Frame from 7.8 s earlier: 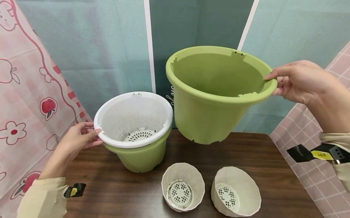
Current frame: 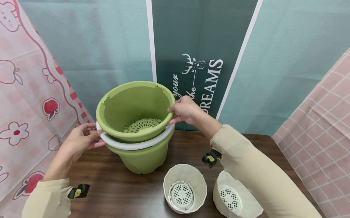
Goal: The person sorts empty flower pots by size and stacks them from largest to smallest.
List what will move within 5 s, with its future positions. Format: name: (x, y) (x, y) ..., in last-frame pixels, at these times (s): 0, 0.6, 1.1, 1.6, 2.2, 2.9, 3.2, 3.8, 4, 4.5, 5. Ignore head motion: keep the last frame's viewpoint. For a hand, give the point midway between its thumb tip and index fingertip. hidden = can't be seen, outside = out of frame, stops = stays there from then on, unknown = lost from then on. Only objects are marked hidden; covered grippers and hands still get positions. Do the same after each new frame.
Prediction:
green plastic flower pot: (136, 113) (137, 117) stops
right hand: (170, 111) (171, 116) (171, 118) (171, 119) (173, 120) (173, 119) (174, 118) (183, 120) (188, 121) (204, 125) (215, 135)

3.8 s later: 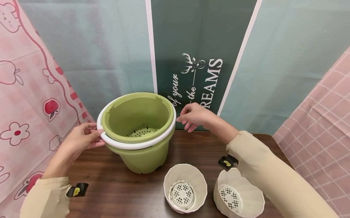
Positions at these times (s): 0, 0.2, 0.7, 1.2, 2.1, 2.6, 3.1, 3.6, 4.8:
right hand: (183, 120) (188, 120) (204, 125) (214, 135) (238, 159) (245, 170) (250, 179) (253, 181) (253, 182)

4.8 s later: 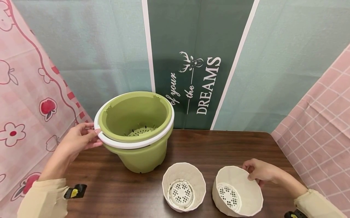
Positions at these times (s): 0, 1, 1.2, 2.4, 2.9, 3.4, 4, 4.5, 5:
wider cream faceted flower pot: (237, 191) (238, 186) (239, 184) hidden (239, 149) (231, 144) (218, 141) (208, 138) (202, 132)
right hand: (251, 181) (253, 177) (254, 175) unknown

